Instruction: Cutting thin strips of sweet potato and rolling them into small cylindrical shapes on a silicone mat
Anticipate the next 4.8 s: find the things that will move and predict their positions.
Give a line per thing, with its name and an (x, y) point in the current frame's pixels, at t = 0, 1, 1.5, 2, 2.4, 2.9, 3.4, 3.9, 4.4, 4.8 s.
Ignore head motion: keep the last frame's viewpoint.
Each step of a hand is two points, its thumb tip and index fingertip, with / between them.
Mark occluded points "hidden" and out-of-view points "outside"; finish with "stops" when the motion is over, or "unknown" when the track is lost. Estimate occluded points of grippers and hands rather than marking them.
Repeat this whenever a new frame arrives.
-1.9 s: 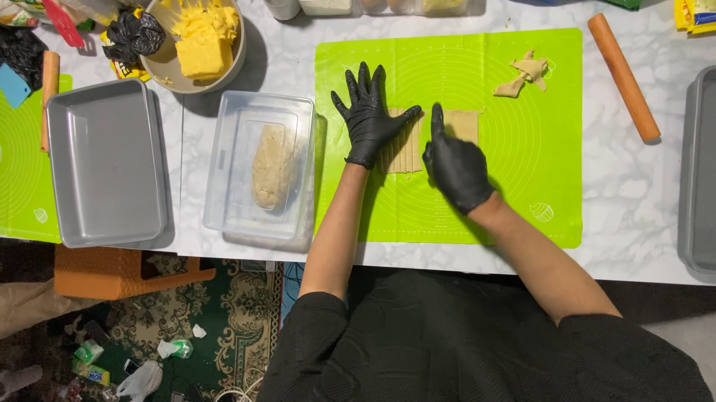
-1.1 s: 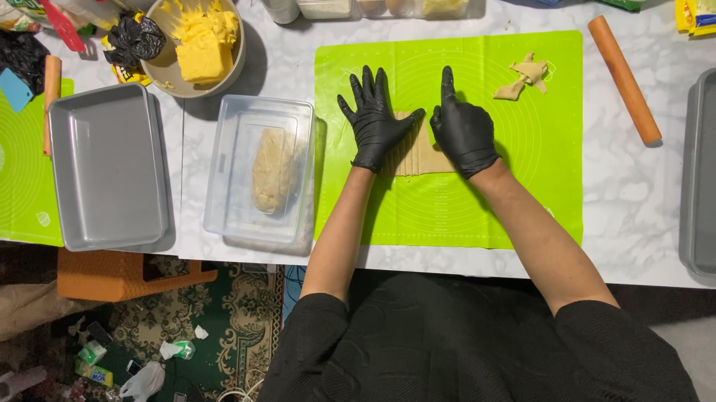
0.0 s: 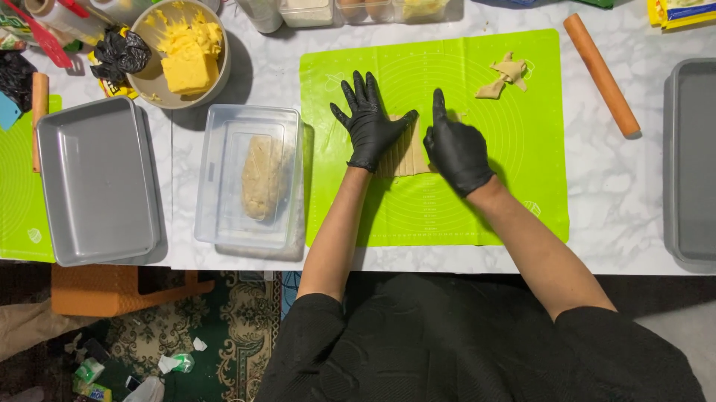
green plastic dough scraper: (427, 115) (436, 120) (445, 116) (444, 120) (453, 128) (451, 112) (466, 114) (458, 137) (470, 104) (466, 113)
left hand: (416, 113)/(369, 72) (424, 111)/(368, 69) (432, 113)/(378, 71) (431, 113)/(377, 70) (440, 115)/(384, 71) (438, 114)/(385, 70) (447, 116)/(394, 72) stops
right hand: (434, 135)/(439, 89) (441, 138)/(447, 93) (450, 124)/(459, 81) (449, 136)/(453, 94) (456, 141)/(467, 98) (455, 129)/(461, 86) (467, 126)/(479, 85) (460, 155)/(470, 112) (472, 113)/(483, 74) (471, 127)/(478, 87)

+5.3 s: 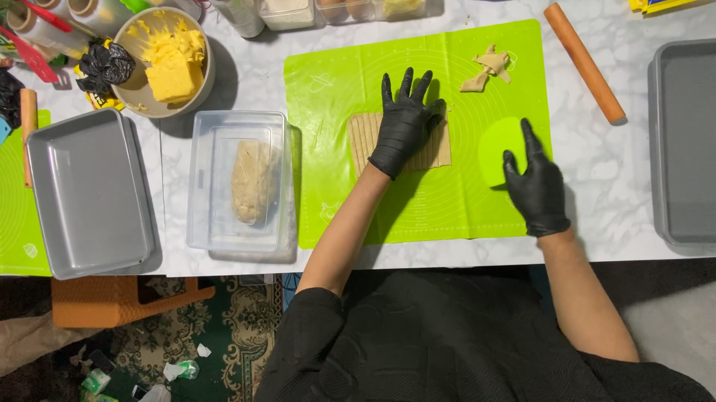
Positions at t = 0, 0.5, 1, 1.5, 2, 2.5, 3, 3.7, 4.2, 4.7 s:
green plastic dough scraper: (499, 150) (527, 135) stops
pile of dough scraps: (489, 67) (488, 73) (505, 63) stops
thin dough strip: (447, 143) (447, 143) (447, 143) (447, 143) (445, 132) (432, 112) (417, 91) hidden hidden hidden
left hand: (441, 112)/(442, 107) (446, 117)/(439, 109) (440, 121)/(449, 107) (431, 105)/(429, 92) (420, 105)/(420, 91) (429, 110)/(426, 98) (411, 89)/(405, 75) (416, 86)/(407, 58) (417, 85)/(406, 53) (408, 99)/(400, 68)
right hand: (509, 155)/(525, 118) (471, 102)/(491, 48) (490, 60)/(488, 51) (448, 133)/(443, 112) (448, 128)/(450, 118) (429, 121)/(423, 79) (414, 103)/(410, 78) (421, 92)/(405, 60) (417, 89)/(406, 50) (411, 104)/(401, 73)

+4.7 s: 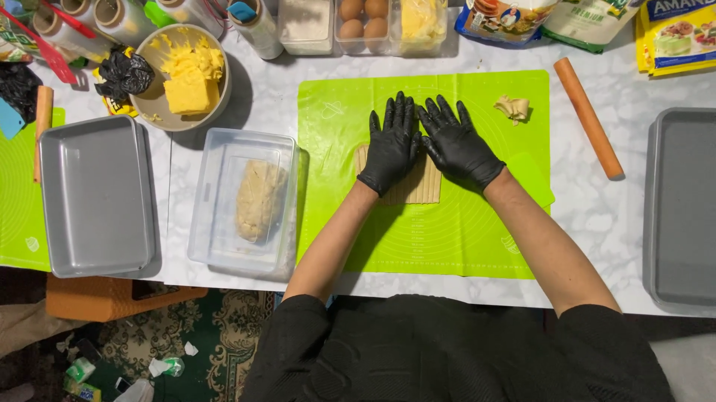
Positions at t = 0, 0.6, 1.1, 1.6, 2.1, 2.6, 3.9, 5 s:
left hand: (418, 133)/(413, 103) (410, 117)/(406, 112) (416, 128)/(413, 100) (423, 155)/(419, 118) (418, 150)/(416, 117) (410, 156)/(411, 123) (403, 137)/(399, 104) (406, 144)/(395, 113)
right hand: (421, 140)/(414, 109) (437, 122)/(437, 114) (441, 112)/(440, 108) (420, 153)/(419, 121) (419, 154)/(419, 122) (412, 155)/(412, 125) (417, 140)/(420, 108) (436, 128)/(441, 94)

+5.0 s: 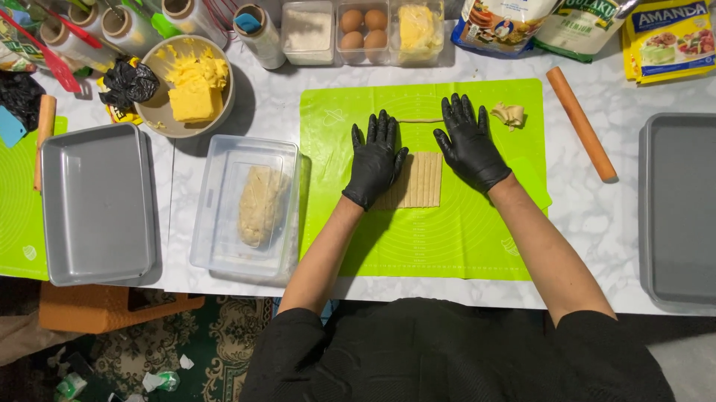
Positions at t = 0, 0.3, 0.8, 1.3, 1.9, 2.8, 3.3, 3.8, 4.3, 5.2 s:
thin dough strip: (420, 121) (420, 121) (422, 121) (422, 123) (427, 123) (429, 125) (425, 119) (430, 121) (435, 119) (428, 129)
left hand: (406, 149)/(395, 119) (400, 130)/(401, 100) (393, 121)/(395, 108) (408, 140)/(405, 117) (399, 114)/(404, 101) (407, 124)/(410, 92) (399, 124)/(400, 121) (405, 123)/(412, 105) (417, 117)/(416, 113) (431, 131)/(430, 117)
right hand: (436, 133)/(441, 100) (428, 154)/(435, 123) (447, 121)/(446, 115) (433, 143)/(437, 111) (450, 118)/(449, 113) (442, 140)/(445, 113) (449, 122)/(446, 101) (450, 138)/(441, 112) (456, 121)/(454, 111) (426, 149)/(436, 112)

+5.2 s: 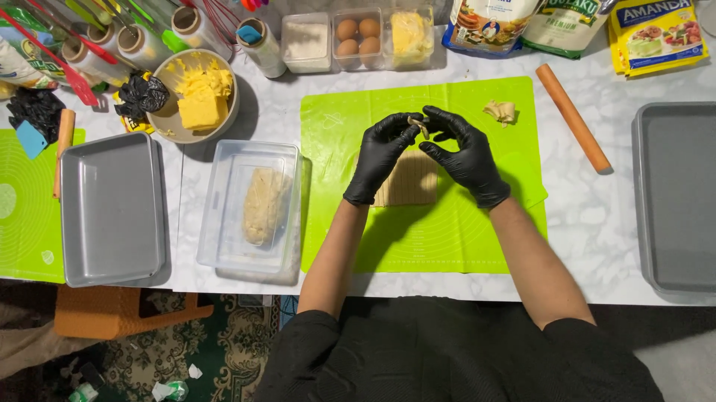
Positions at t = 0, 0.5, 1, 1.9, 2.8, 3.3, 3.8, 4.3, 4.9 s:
thin dough strip: (420, 125) (416, 133) (423, 142) (431, 145) (434, 146) (432, 146) (442, 144) stops
left hand: (423, 127)/(421, 115) (413, 133)/(412, 120) (425, 143)/(422, 133) (427, 150)/(423, 143) (424, 146)/(422, 143) (428, 147)/(430, 138) (433, 153)/(429, 136) stops
right hand: (418, 144)/(426, 108) (419, 141)/(420, 124) (431, 132)/(428, 134) (427, 146)/(429, 137) (423, 151)/(426, 136) (433, 148)/(433, 144) (436, 150)/(437, 137) stops

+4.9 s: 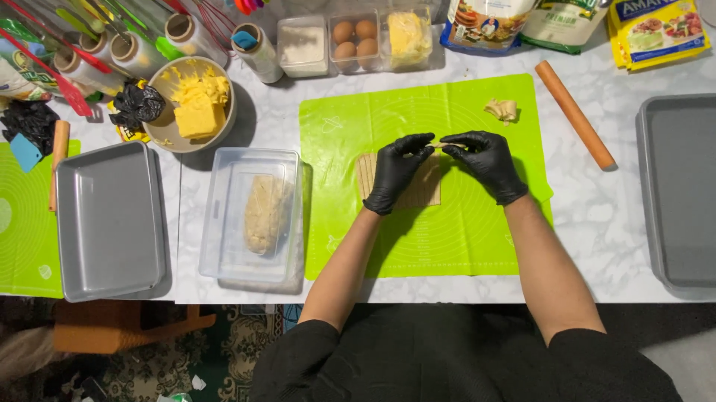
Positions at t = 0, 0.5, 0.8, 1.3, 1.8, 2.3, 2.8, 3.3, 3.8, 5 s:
green plastic dough scraper: (533, 182) (533, 182) (533, 182) (533, 182) (523, 195) (430, 107) (419, 94) (487, 157) (528, 177) (528, 177)
thin dough strip: (443, 145) (439, 143) (441, 141) (431, 132) (433, 130) (422, 134) (427, 132) (433, 129) stops
left hand: (437, 150)/(433, 137) (431, 150)/(430, 141) (431, 147)/(430, 140) (415, 141)/(414, 128) (417, 138)/(416, 129) (421, 134)/(417, 129) (415, 140)/(414, 132) (419, 137)/(418, 129) (447, 155)/(441, 158) (426, 133)/(423, 133)
right hand: (440, 150)/(441, 139) (439, 146)/(440, 139) (438, 145)/(439, 136) (491, 182)/(524, 151) (507, 199)/(536, 167) (431, 110)/(444, 96) (421, 96)/(432, 81) (494, 154)/(510, 125) (448, 160)/(448, 154) (440, 132)/(441, 127)

